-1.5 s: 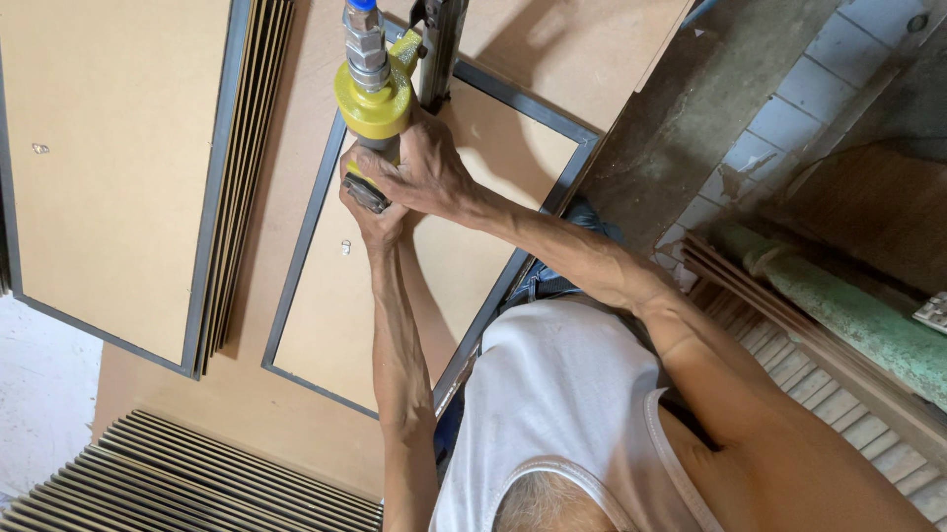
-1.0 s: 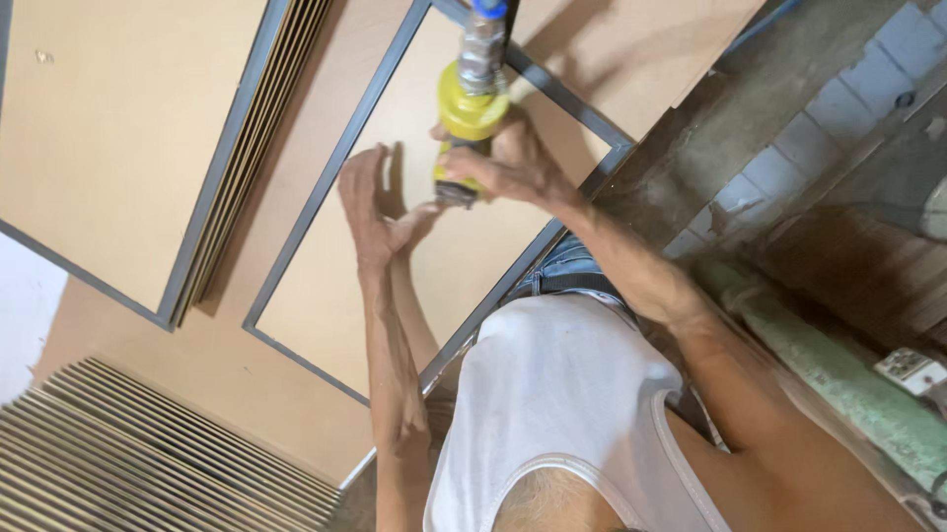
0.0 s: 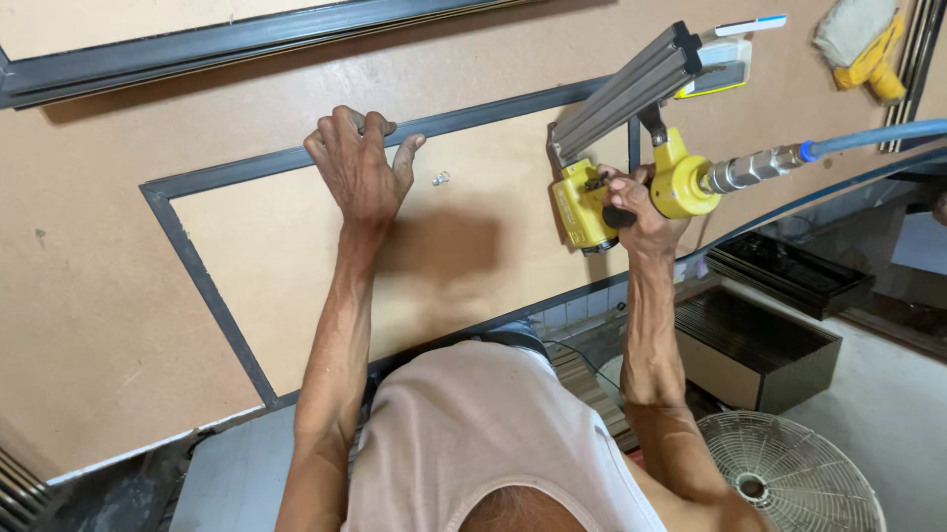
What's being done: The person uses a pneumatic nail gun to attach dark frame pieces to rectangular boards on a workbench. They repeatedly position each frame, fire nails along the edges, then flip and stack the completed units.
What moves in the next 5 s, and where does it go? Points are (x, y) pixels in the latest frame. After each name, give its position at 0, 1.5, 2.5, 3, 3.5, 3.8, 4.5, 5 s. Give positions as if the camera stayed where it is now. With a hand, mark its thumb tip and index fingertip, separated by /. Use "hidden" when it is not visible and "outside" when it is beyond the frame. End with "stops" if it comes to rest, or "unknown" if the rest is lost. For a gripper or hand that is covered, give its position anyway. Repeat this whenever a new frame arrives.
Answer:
yellow pneumatic nail gun: (629, 174) (464, 188) (467, 203) (425, 167) (290, 106) (264, 117) (298, 236) (336, 189)
dark-framed rectangular board: (422, 236) (404, 235) (405, 238) (405, 238) (391, 225) (392, 229) (406, 233) (407, 218)
left hand: (425, 138)/(389, 130) (371, 133)/(342, 121) (335, 207)/(261, 171) (274, 289)/(234, 293) (283, 295)/(252, 304) (284, 295)/(253, 303) (283, 281)/(262, 290) (290, 278)/(258, 287)
right hand: (626, 182)/(639, 174) (470, 202)/(480, 190) (465, 226)/(476, 223) (432, 184)/(438, 175) (314, 131)/(310, 119) (296, 137)/(287, 128) (337, 253)/(335, 252) (385, 209)/(378, 207)

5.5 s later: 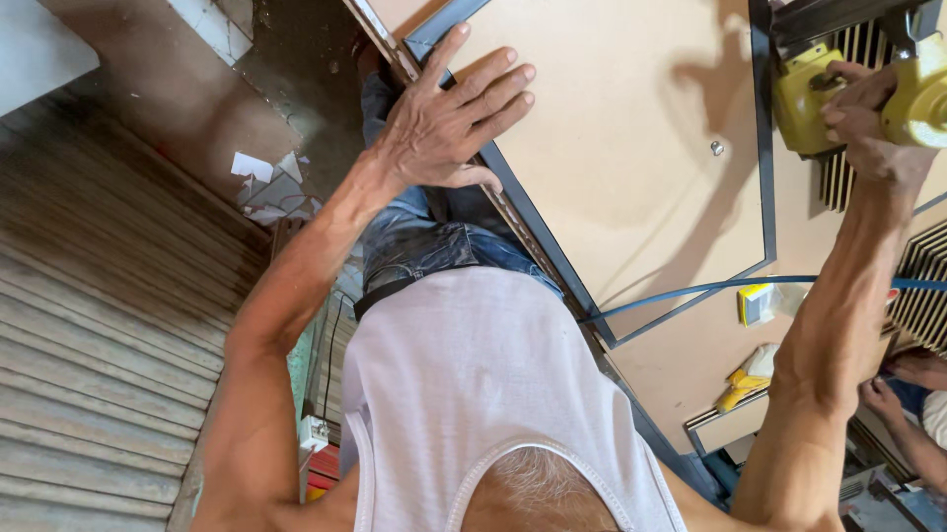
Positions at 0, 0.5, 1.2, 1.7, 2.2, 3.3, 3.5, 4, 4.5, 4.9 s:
yellow pneumatic nail gun: (855, 81) (820, 182) (623, 248) (629, 253) (824, 234) (830, 247) (728, 322) (671, 337) (686, 341) (679, 355)
left hand: (482, 190)/(533, 99) (488, 200)/(533, 82) (483, 197)/(542, 81) (484, 202)/(544, 86) (512, 241)/(559, 160) (543, 275)/(596, 205) (540, 278)/(596, 210) (546, 277)/(597, 210) (537, 272)/(594, 206) (532, 31)/outside
right hand: (834, 102)/(855, 104) (758, 214)/(775, 185) (636, 295)/(643, 275) (646, 302)/(657, 282) (829, 334)/(811, 292) (825, 331)/(820, 299) (730, 355)/(732, 334) (683, 367)/(684, 348) (685, 365)/(699, 356) (671, 365)/(684, 369)

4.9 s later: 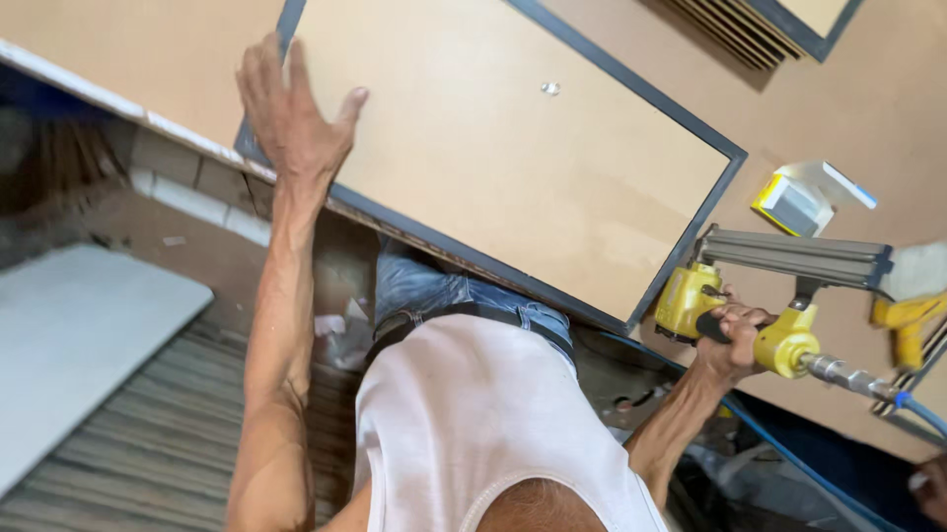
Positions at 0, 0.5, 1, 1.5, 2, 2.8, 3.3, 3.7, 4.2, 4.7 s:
yellow pneumatic nail gun: (740, 303) (706, 296) (703, 300) (701, 302) (685, 310) (594, 259) (572, 207) (574, 200) (619, 135) (623, 148)
dark-framed rectangular board: (488, 155) (492, 148) outside outside outside stops
left hand: (367, 97)/(301, 40) (308, 13)/(300, 21) outside outside outside (518, 251)/(563, 212) (508, 213)/(543, 170) (508, 211)/(539, 167) (549, 155)/(574, 114) (554, 167)/(580, 125)
right hand: (738, 320)/(757, 317) (704, 296)/(717, 305) (703, 301)/(713, 306) (697, 311)/(707, 314) (667, 322)/(689, 310) (596, 251)/(615, 249) (574, 199)/(592, 203) (567, 188)/(587, 194) (614, 122)/(638, 126) (609, 132)/(636, 139)

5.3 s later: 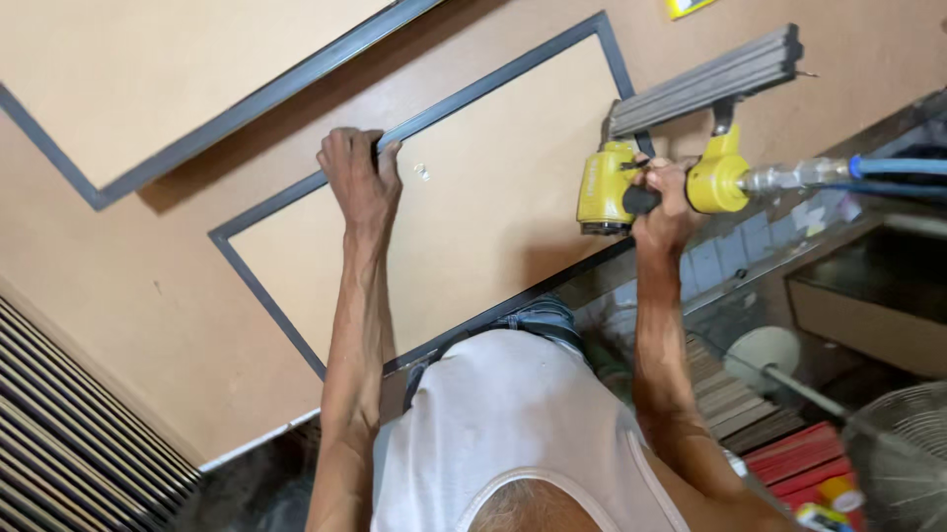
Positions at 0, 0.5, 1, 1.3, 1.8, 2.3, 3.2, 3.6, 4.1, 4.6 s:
yellow pneumatic nail gun: (666, 166) (609, 111) (600, 103) (592, 135) (490, 172) (428, 178) (441, 185) (413, 168) (287, 181) (278, 174)
dark-framed rectangular board: (444, 214) (440, 242) (436, 241) (441, 241) (429, 237) (425, 232) (396, 249) stops
left hand: (397, 148)/(381, 138) (429, 142)/(400, 143) (436, 140)/(407, 145) (439, 133)/(410, 135) (372, 162)/(345, 157) (363, 165)/(338, 162) (353, 289)/(297, 287) (349, 312)/(322, 314) stops
right hand: (657, 167)/(677, 159) (617, 139)/(621, 121) (611, 122)/(614, 108) (606, 164)/(604, 150) (504, 194)/(500, 178) (444, 198)/(437, 183) (451, 209)/(457, 198) (436, 178)/(435, 172) (321, 184)/(316, 184) (313, 176)/(307, 181)

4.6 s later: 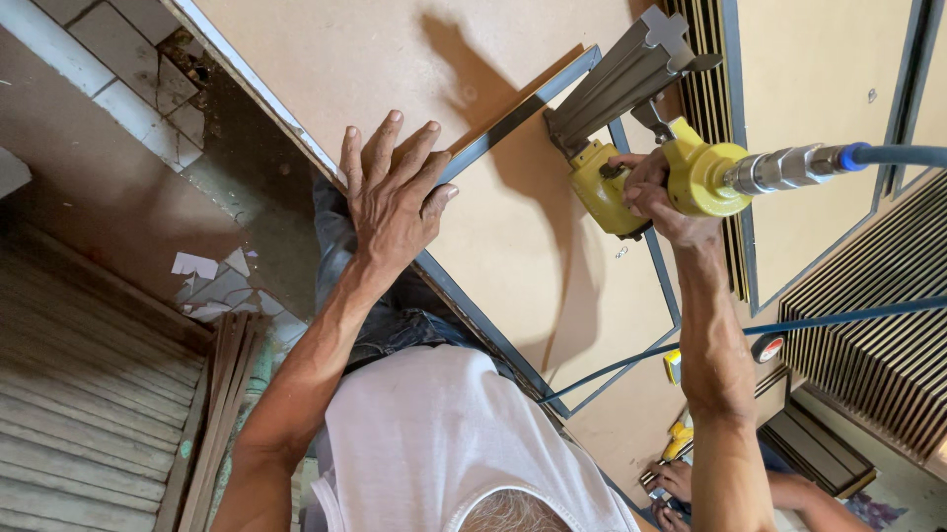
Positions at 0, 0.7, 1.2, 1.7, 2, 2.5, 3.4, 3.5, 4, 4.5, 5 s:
yellow pneumatic nail gun: (644, 155) (574, 215) (576, 217) (619, 252) (719, 197) (705, 192) (563, 335) (563, 336) (584, 378) (609, 417) (616, 405)
left hand: (454, 195)/(446, 161) (464, 186)/(454, 154) (464, 183)/(453, 154) (468, 245)/(467, 176) (449, 299)/(473, 225) (431, 287)/(473, 220) (442, 296)/(481, 224) (441, 296)/(481, 225) (450, 309)/(488, 247) (493, 356)/(524, 308) (495, 354)/(524, 306)
right hand: (639, 188)/(645, 189) (567, 257)/(582, 258) (569, 250)/(578, 252) (616, 283)/(628, 281) (698, 214)/(707, 206) (696, 212)/(700, 201) (583, 374)/(587, 358) (583, 374)/(590, 356) (589, 417)/(598, 402) (618, 446)/(625, 432) (626, 432)/(633, 419)

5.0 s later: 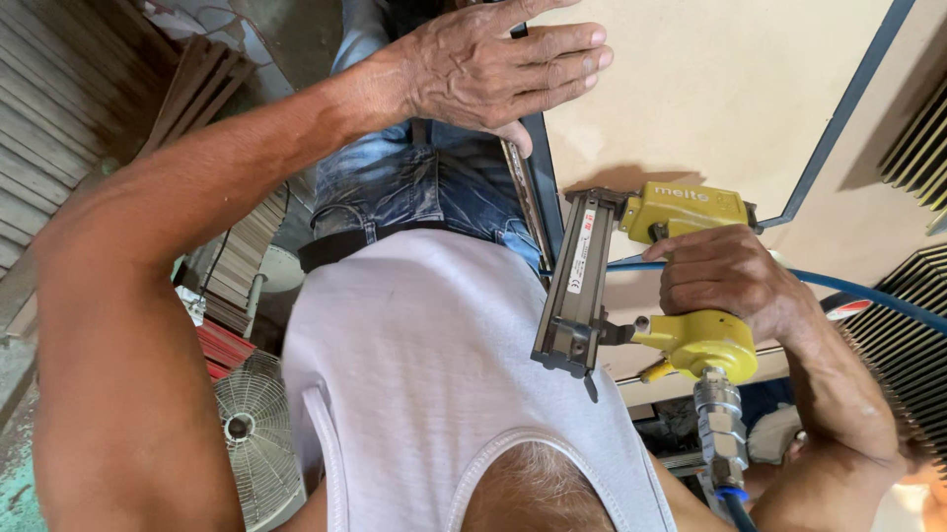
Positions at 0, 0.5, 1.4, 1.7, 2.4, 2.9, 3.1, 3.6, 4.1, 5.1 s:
yellow pneumatic nail gun: (663, 281) (667, 288) (628, 307) (617, 300) (596, 292) (599, 292) (601, 291) (593, 291) (597, 295) (605, 218)
dark-framed rectangular board: (703, 59) (703, 59) outside outside outside outside outside outside outside outside
left hand: (508, 150)/(588, 69) outside unknown
right hand: (660, 323)/(680, 310) (639, 290)/(649, 300) (629, 310)/(628, 318) (619, 304)/(618, 311) (591, 295)/(593, 302) (594, 297)/(596, 304) (596, 297)/(598, 304) (583, 298)/(591, 306) (582, 293)/(599, 303) (642, 227)/(645, 224)

